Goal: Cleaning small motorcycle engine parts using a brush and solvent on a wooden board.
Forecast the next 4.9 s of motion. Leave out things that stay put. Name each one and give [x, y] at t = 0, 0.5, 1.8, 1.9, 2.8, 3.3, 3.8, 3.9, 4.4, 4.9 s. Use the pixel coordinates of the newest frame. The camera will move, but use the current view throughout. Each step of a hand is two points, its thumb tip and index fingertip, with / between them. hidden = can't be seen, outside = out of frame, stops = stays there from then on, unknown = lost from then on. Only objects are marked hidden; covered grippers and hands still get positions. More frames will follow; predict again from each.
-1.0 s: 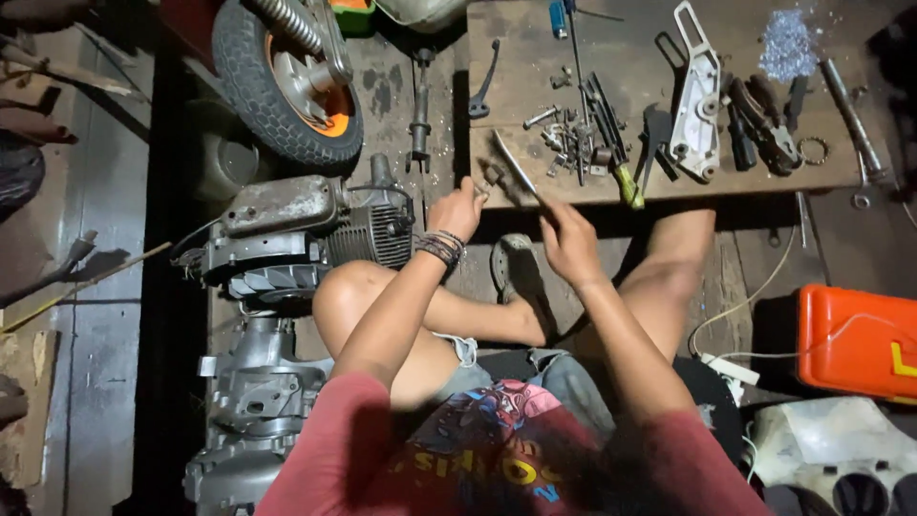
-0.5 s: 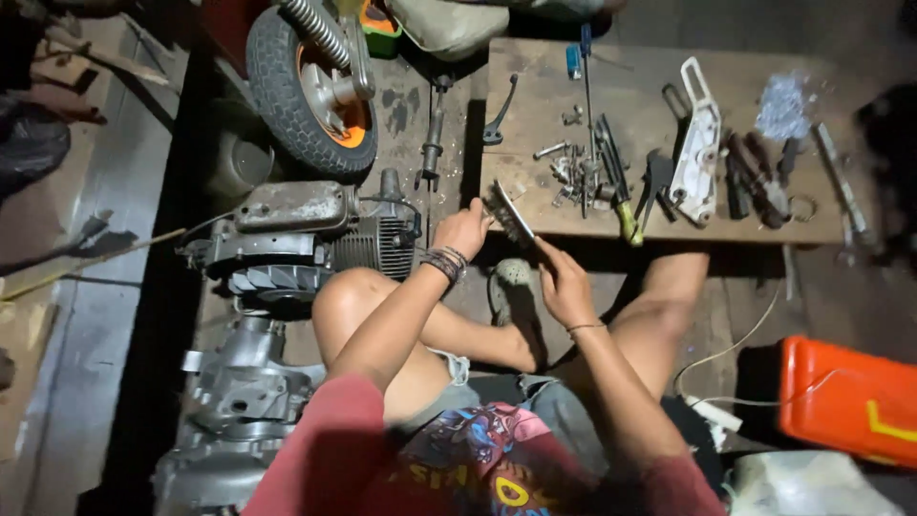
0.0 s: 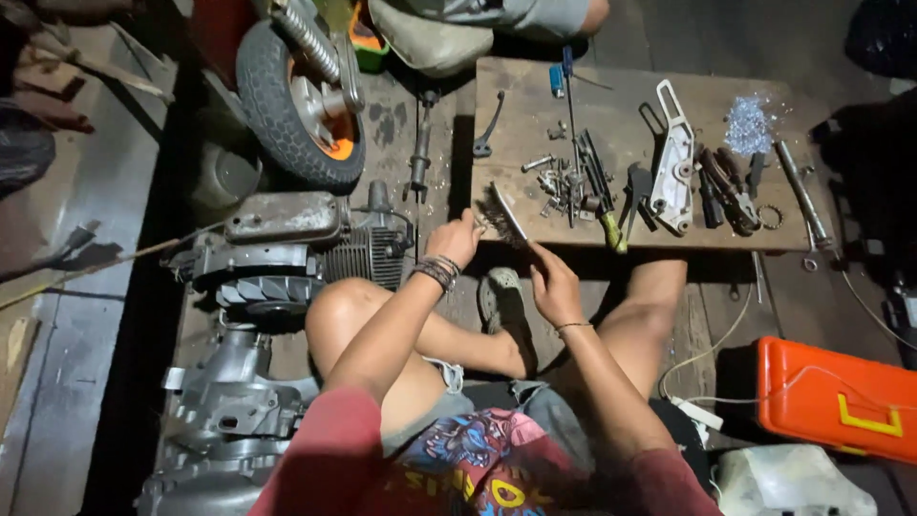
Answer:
wire brush: [510, 218] [511, 212] [506, 226] [503, 205] [494, 213] [491, 200] [494, 188] [500, 202] [493, 185] [496, 174]
right hand: [536, 270]/[530, 244] [534, 267]/[530, 240] [536, 276]/[528, 248] [529, 255]/[522, 231] [526, 267]/[517, 239] [517, 252]/[510, 225] [517, 240]/[512, 215] [526, 255]/[518, 229] [518, 237]/[512, 212] [520, 230]/[517, 205]

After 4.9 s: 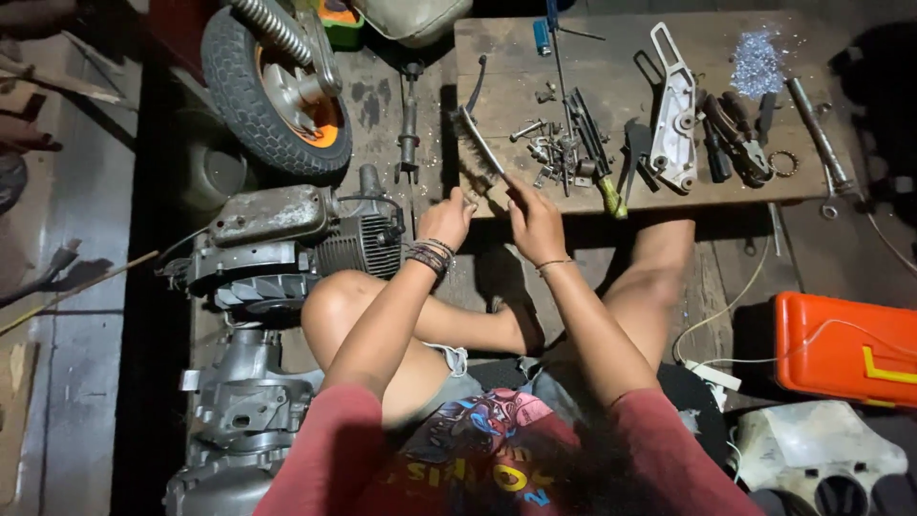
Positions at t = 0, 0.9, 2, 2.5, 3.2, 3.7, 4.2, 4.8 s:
wire brush: [483, 148] [503, 201] [515, 187] [501, 189] [488, 173] [493, 201] [499, 198] [506, 192]
right hand: [513, 205]/[508, 179] [537, 252]/[527, 224] [545, 242]/[535, 214] [536, 247]/[524, 218] [520, 230]/[511, 204] [528, 258]/[516, 227] [538, 257]/[524, 227] [544, 250]/[532, 217]

